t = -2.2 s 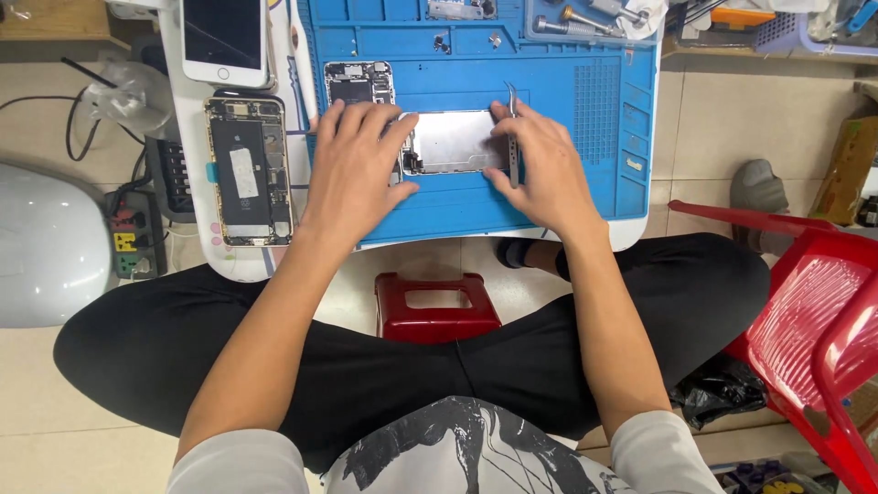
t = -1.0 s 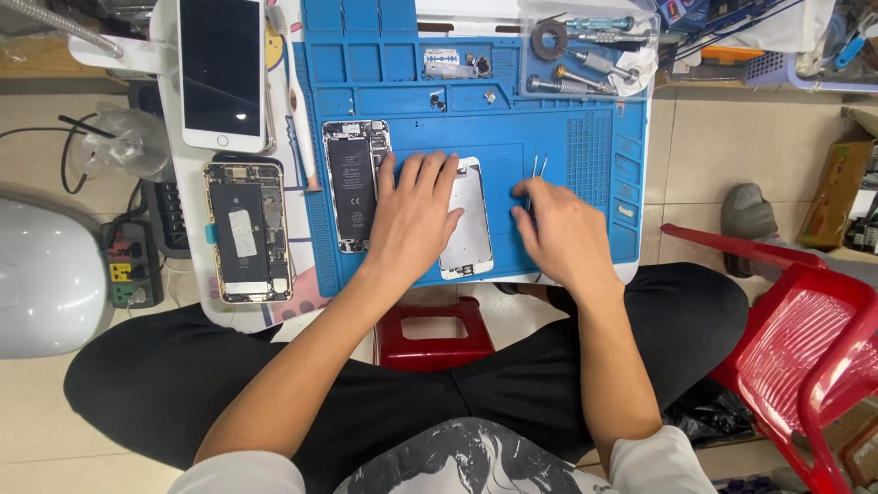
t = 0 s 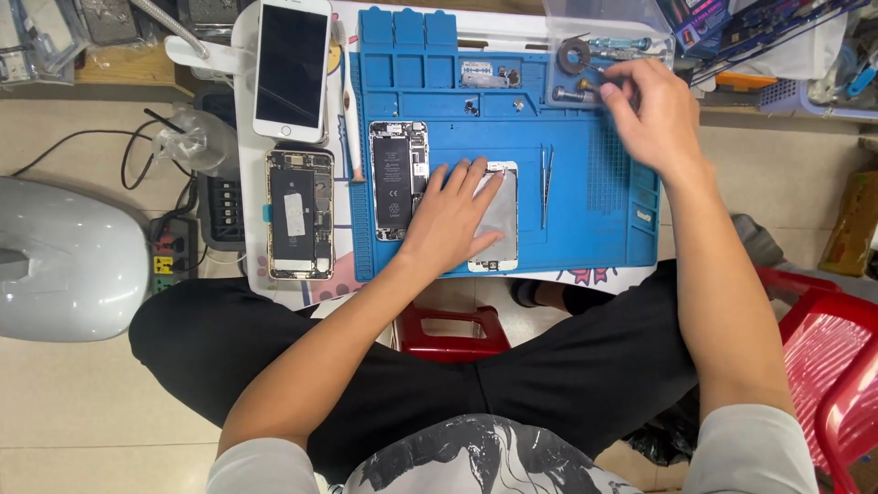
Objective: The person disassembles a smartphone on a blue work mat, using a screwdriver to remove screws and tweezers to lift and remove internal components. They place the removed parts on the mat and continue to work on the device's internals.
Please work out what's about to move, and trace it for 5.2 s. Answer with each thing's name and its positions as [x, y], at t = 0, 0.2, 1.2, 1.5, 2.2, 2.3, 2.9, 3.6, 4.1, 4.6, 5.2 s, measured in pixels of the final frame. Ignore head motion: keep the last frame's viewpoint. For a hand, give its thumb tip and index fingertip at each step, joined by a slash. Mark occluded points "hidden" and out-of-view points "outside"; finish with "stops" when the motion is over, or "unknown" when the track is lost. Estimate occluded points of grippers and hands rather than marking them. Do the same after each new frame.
gray precision screwdriver: [615, 81] [617, 77] [567, 157] [559, 152] [542, 156] [541, 156] [540, 157] [542, 156] [536, 162] hidden hidden
right hand: [612, 87]/[608, 74] [613, 78]/[617, 64] [550, 153]/[563, 146] [539, 148]/[550, 145] [526, 158]/[533, 154] [525, 157]/[532, 155] [520, 160]/[535, 156] [524, 156]/[535, 156] [518, 160]/[541, 145] [531, 145]/[523, 143] [530, 149]/[525, 150]

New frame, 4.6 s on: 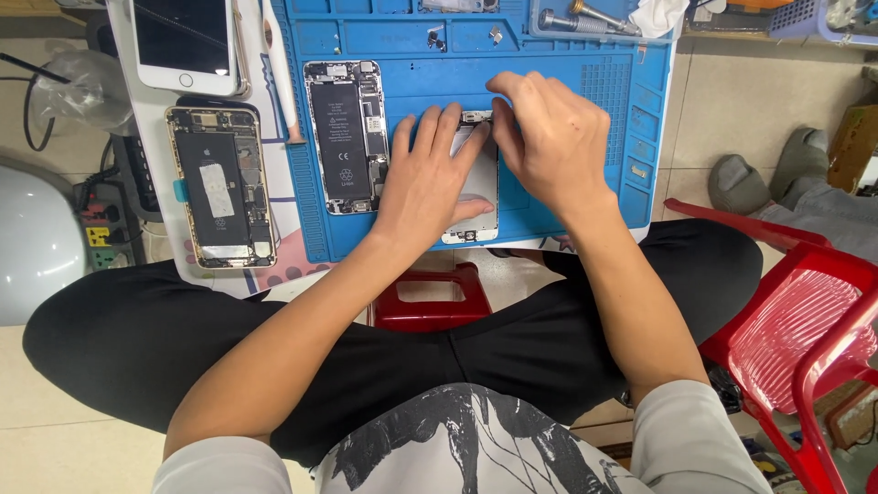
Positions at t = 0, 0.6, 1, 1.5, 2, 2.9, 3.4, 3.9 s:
gray precision screwdriver: hidden hidden hidden [505, 118] [506, 117] [597, 64] outside outside
right hand: [509, 92]/[498, 90] [507, 98]/[501, 100] [518, 107]/[504, 94] [523, 115]/[509, 97] [526, 112]/[513, 93] [573, 59]/[594, 59] [622, 2]/outside [516, 109]/[540, 98]

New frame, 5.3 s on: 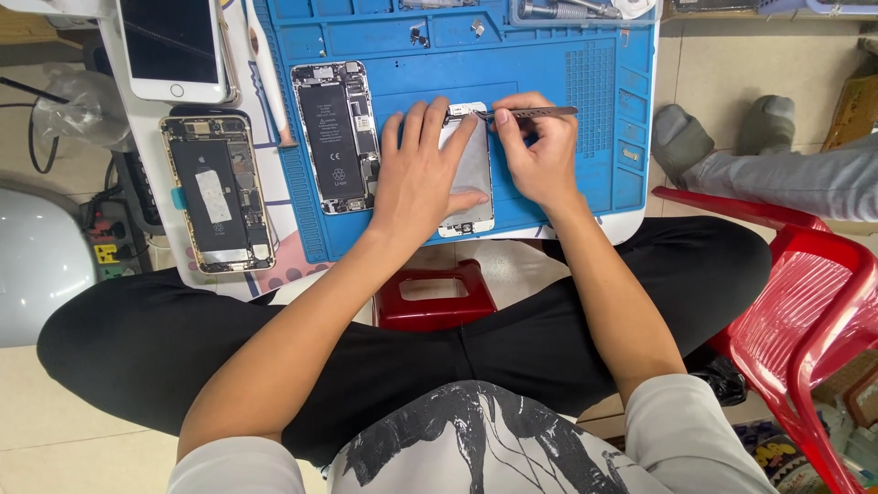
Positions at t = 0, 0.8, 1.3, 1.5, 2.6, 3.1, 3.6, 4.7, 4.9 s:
curved metal tweezers: [531, 113] [528, 114] [526, 115] [529, 113] [529, 114] [546, 106] [544, 112] [551, 116] [606, 138]
right hand: [502, 109]/[494, 110] [500, 111]/[491, 116] [499, 111]/[489, 114] [499, 111]/[491, 114] [502, 110]/[492, 111] [521, 99]/[512, 103] [520, 106]/[510, 111] [526, 108]/[518, 105] [583, 124]/[577, 117]

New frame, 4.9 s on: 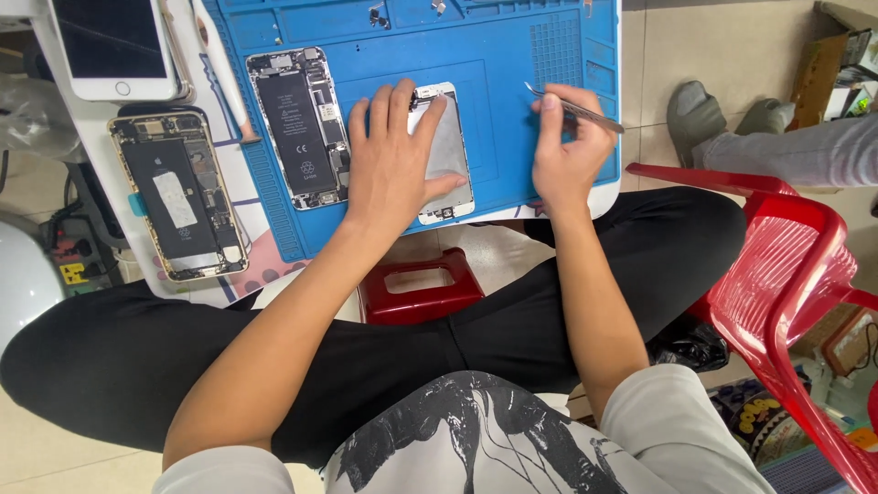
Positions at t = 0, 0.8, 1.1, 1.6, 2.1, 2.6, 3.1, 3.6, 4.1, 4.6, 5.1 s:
curved metal tweezers: [575, 108] [657, 136] [656, 135] [486, 125] [467, 99] stops
gray precision screwdriver: hidden hidden hidden hidden outside outside [556, 2] [484, 33] [452, 58] [451, 57] [441, 63]
left hand: [465, 178]/[436, 98] [460, 180]/[440, 104] [460, 182]/[441, 103] [448, 171]/[431, 103] [444, 171]/[422, 103] [447, 172]/[420, 100] stops
right hand: [552, 96]/[545, 90] [628, 119]/[624, 110] [625, 108]/[625, 97] [515, 105]/[497, 87] [522, 78]/[501, 72] outside [535, 1]/outside [465, 43]/[470, 36] [435, 69]/[434, 62] [435, 70]/[435, 61] [421, 69]/[419, 49]

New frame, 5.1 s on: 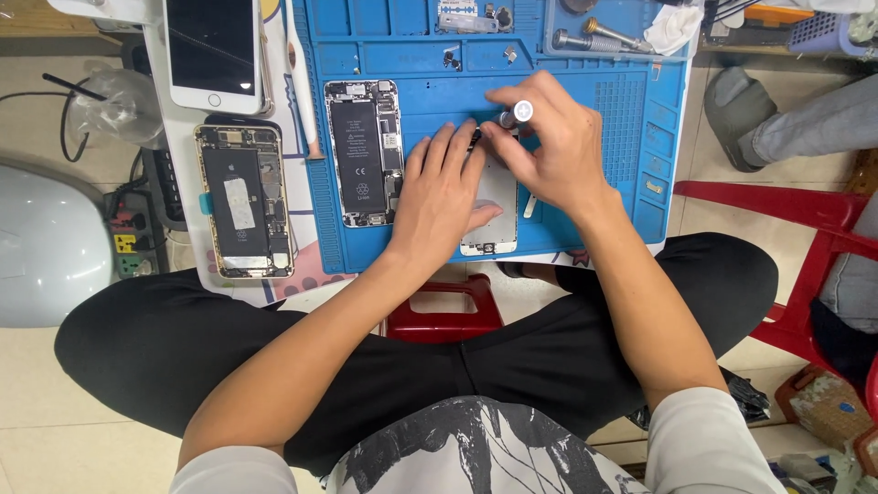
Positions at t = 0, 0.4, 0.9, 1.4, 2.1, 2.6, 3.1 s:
gray precision screwdriver: [510, 118] hidden hidden hidden [500, 132] [500, 132] [510, 129]
right hand: [489, 118]/[491, 100] [491, 114]/[511, 121] [515, 103]/[505, 103] [522, 111]/[510, 108] [523, 125]/[510, 107] [524, 120]/[509, 102] [508, 117]/[510, 108]

